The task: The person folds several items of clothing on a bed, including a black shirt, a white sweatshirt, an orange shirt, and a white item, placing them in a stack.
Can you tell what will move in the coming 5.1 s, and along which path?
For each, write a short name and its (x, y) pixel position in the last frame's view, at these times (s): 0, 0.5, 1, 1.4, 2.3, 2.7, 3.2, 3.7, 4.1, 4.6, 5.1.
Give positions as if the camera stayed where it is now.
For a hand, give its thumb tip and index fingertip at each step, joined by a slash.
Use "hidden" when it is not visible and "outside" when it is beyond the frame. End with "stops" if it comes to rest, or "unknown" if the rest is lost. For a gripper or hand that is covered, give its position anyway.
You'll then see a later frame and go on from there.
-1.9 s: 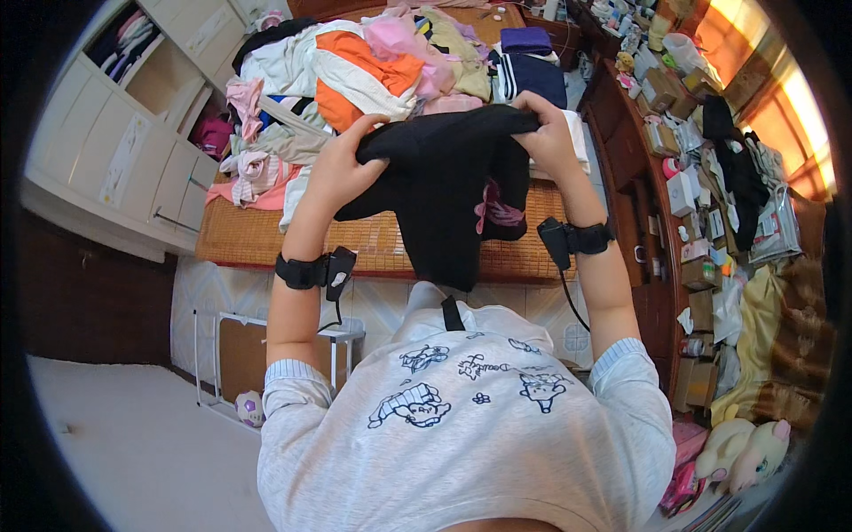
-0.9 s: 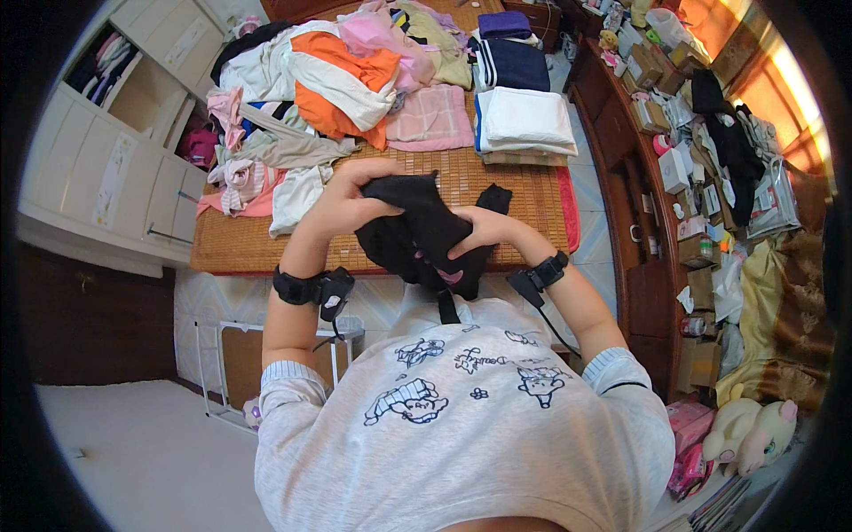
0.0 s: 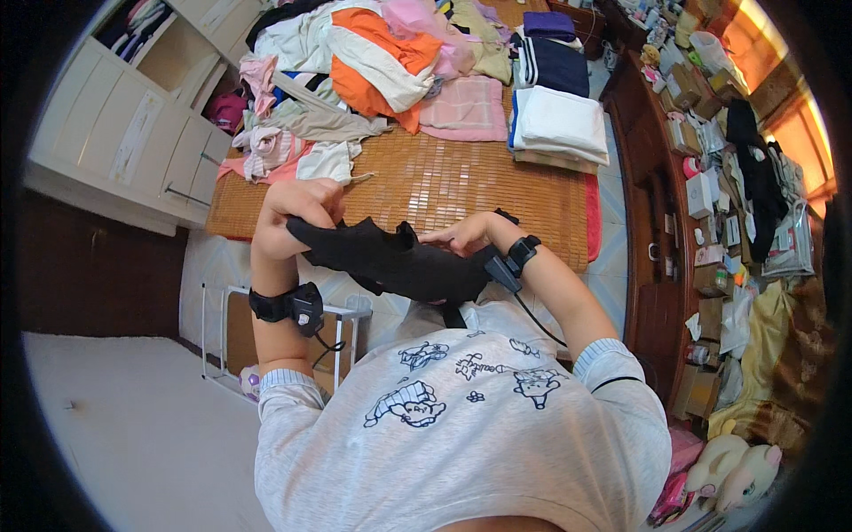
black sweatshirt with pink logo: (399, 259) (396, 249) (435, 173) (448, 121) (464, 264) (458, 238) (451, 190) (450, 188) (448, 196) (453, 211) (454, 215)
left hand: (323, 240)/(328, 236) (308, 245)/(311, 235) (298, 129)/(302, 111) (268, 89)/(259, 83) (341, 265)/(341, 256) (345, 235)/(351, 230) (372, 173)/(369, 166) (393, 169)/(392, 152) (396, 194)/(387, 172) (359, 267)/(356, 266) (370, 275)/(369, 272)
right hand: (448, 261)/(414, 244) (446, 237)/(434, 227) (572, 98)/(572, 84) (638, 84)/(640, 65) (574, 279)/(576, 267) (564, 244)/(566, 234) (546, 169)/(545, 162) (515, 166)/(517, 160) (481, 195)/(499, 169) (488, 191)/(507, 165) (488, 192)/(508, 166)

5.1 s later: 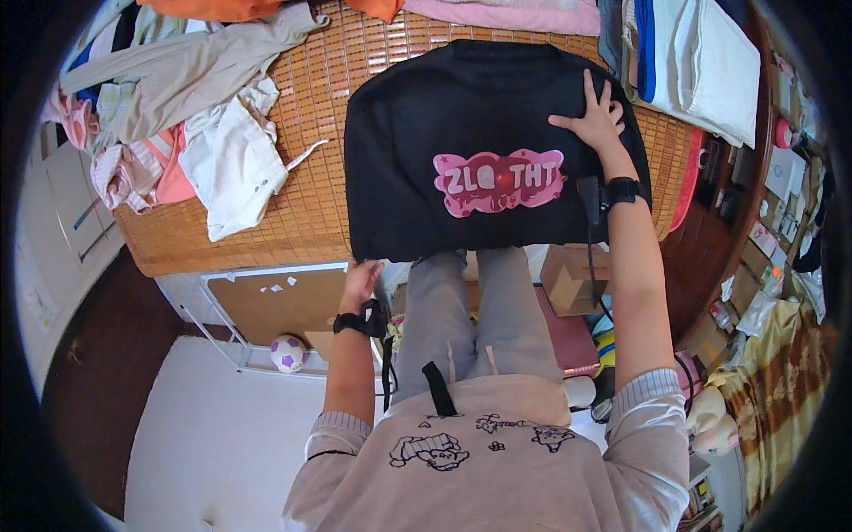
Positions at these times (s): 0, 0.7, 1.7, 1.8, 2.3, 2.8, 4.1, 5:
black sweatshirt with pink logo: (490, 157) (492, 159) (569, 197) (561, 180) (515, 153) (515, 153) (544, 160) (519, 163)
left hand: (375, 259)/(370, 251) (295, 295)/(280, 284) (490, 195)/(479, 112) (483, 162)/(474, 110) (402, 196)/(390, 159) (393, 197)/(391, 160) (450, 194)/(440, 159) (432, 195)/(434, 180)
right hand: (553, 122)/(586, 73) (522, 151)/(536, 119) (511, 248)/(538, 207) (577, 202)/(588, 175) (601, 158)/(600, 150) (605, 226)/(591, 220) (732, 259)/(728, 233) (428, 211)/(426, 163)

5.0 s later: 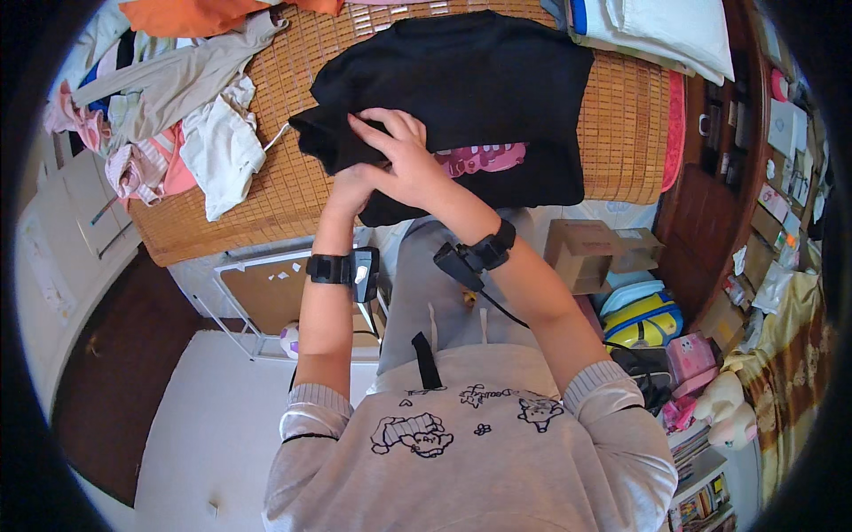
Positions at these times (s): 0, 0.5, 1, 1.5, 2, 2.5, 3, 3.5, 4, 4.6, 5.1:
black sweatshirt with pink logo: (459, 117) (451, 116) (466, 118) (471, 117) (465, 148) (477, 157) (470, 184) (460, 211) (455, 165) (450, 136) (451, 129)
left hand: (384, 159)/(389, 146) (360, 129)/(351, 119) (351, 204)/(353, 204) (413, 224)/(410, 217) (394, 246)/(404, 243) (401, 256)/(403, 254) (363, 284)/(364, 283) (338, 286)/(309, 268) (282, 184)/(287, 168) (289, 98)/(285, 90) (376, 161)/(375, 115)
right hand: (365, 166)/(354, 122) (496, 128)/(507, 98) (569, 223)/(584, 208) (556, 212)/(563, 203) (574, 243)/(567, 230) (572, 269)/(571, 257) (584, 282)/(586, 270) (601, 272)/(608, 248) (637, 152)/(638, 132) (582, 72)/(598, 56) (492, 171)/(519, 128)

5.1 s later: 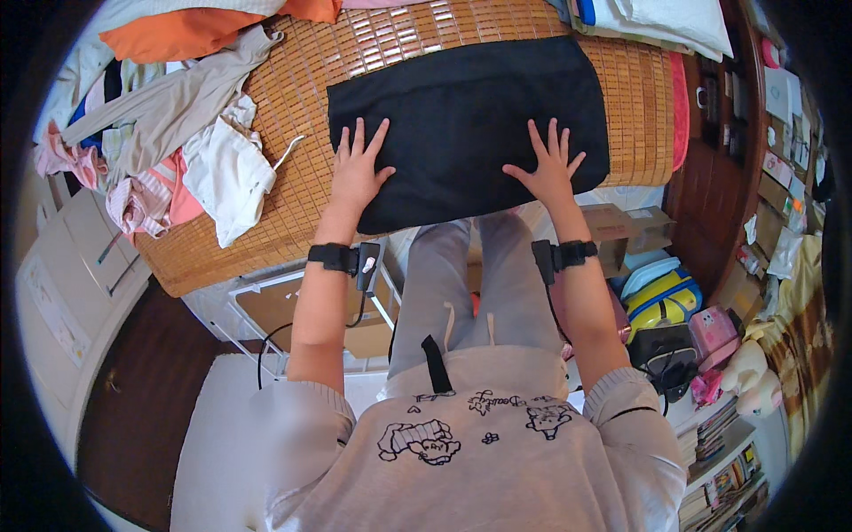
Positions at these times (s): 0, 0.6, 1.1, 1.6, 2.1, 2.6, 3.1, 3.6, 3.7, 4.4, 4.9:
black sweatshirt with pink logo: (466, 130) (452, 122) (463, 112) (470, 115) (482, 109) (481, 62) (463, 132) (462, 118) (462, 118) (469, 130) (526, 181)
left hand: (392, 169)/(387, 122) (414, 220)/(396, 193) (388, 113)/(373, 95) (411, 102)/(409, 102) (388, 79)/(393, 75) (343, 152)/(334, 120) (402, 164)/(394, 162) (384, 143)/(381, 132) (385, 138)/(382, 132) (409, 178)/(395, 170) (432, 218)/(431, 215)
right hand: (510, 168)/(534, 123) (475, 123)/(463, 69) (513, 158)/(552, 135) (512, 151)/(526, 145) (562, 118)/(542, 117) (611, 118)/(604, 129) (540, 144)/(538, 145) (553, 104)/(549, 103) (538, 103)/(539, 103) (537, 155)/(539, 157) (587, 168)/(570, 160)

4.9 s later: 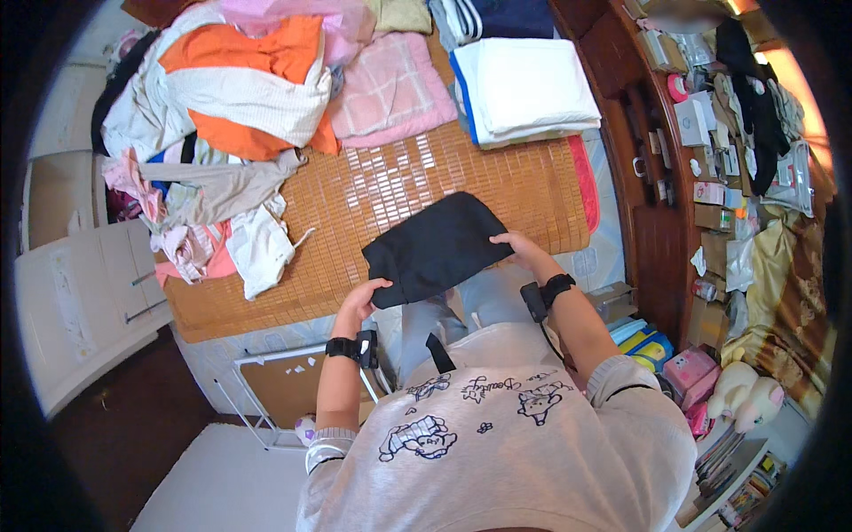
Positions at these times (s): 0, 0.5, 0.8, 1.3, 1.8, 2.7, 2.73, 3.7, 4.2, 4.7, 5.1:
black sweatshirt with pink logo: (437, 249) (521, 82) (567, 48) (538, 80) (529, 77) stops
orange and white shirt: (250, 90) (250, 90) (250, 90) (250, 90) (250, 90) (250, 90) (250, 90) (254, 86) (266, 84) (273, 126) (298, 136)
left hand: (390, 283)/(391, 283) (416, 132)/(412, 118) (497, 84)/(485, 70) (479, 119)/(470, 115) (377, 223)/(386, 228) (345, 235)/(349, 238) (347, 231)/(351, 234) (282, 132)/(284, 132) (268, 156)/(270, 159) (319, 214)/(320, 215) (360, 212)/(362, 216)
right hand: (492, 241)/(485, 240) (589, 93)/(573, 72) (627, 77)/(616, 67) (592, 110)/(589, 112) (585, 213)/(578, 221) (576, 250)/(576, 253) (578, 255)/(578, 259) (575, 354)/(572, 355) (580, 365)/(579, 365) (587, 322)/(585, 320) (597, 323)/(594, 322)

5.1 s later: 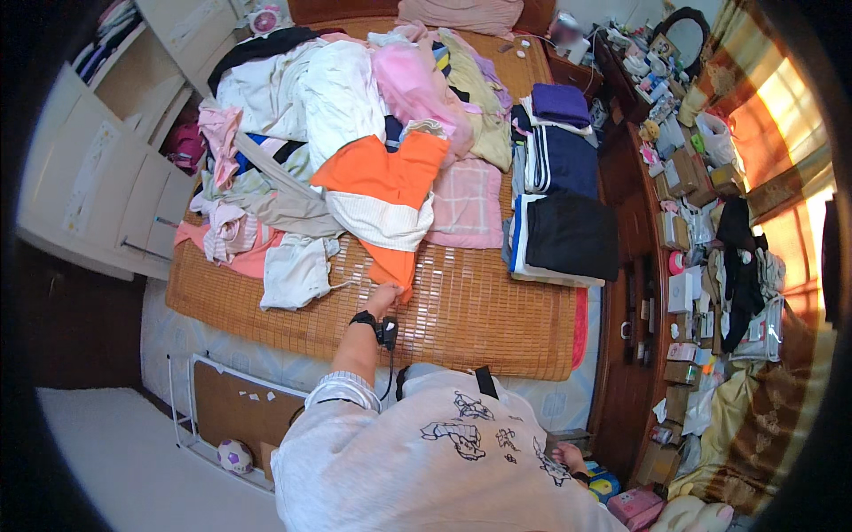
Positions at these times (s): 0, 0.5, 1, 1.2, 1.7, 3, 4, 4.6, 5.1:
orange and white shirt: (383, 202) (394, 216) stops
white sweatshirt: (261, 96) (261, 96) (261, 96) (261, 96) (261, 96) (261, 84) (253, 157) (229, 231) (155, 271)
left hand: (402, 287)/(402, 290) (360, 350)/(364, 352) (349, 449)/(354, 448) (345, 443)/(350, 444) (319, 441)/(322, 439) (254, 427)/(258, 424) (253, 419)/(257, 418) (216, 381)/(220, 381) (229, 370)/(235, 370)
right hand: (560, 444)/(557, 444) (571, 396)/(570, 401) (541, 344)/(536, 339) (518, 349)/(512, 341) (475, 329)/(472, 326) (298, 104)/(300, 109) (293, 232)/(299, 235) (295, 251)/(297, 255) (246, 149)/(245, 138)

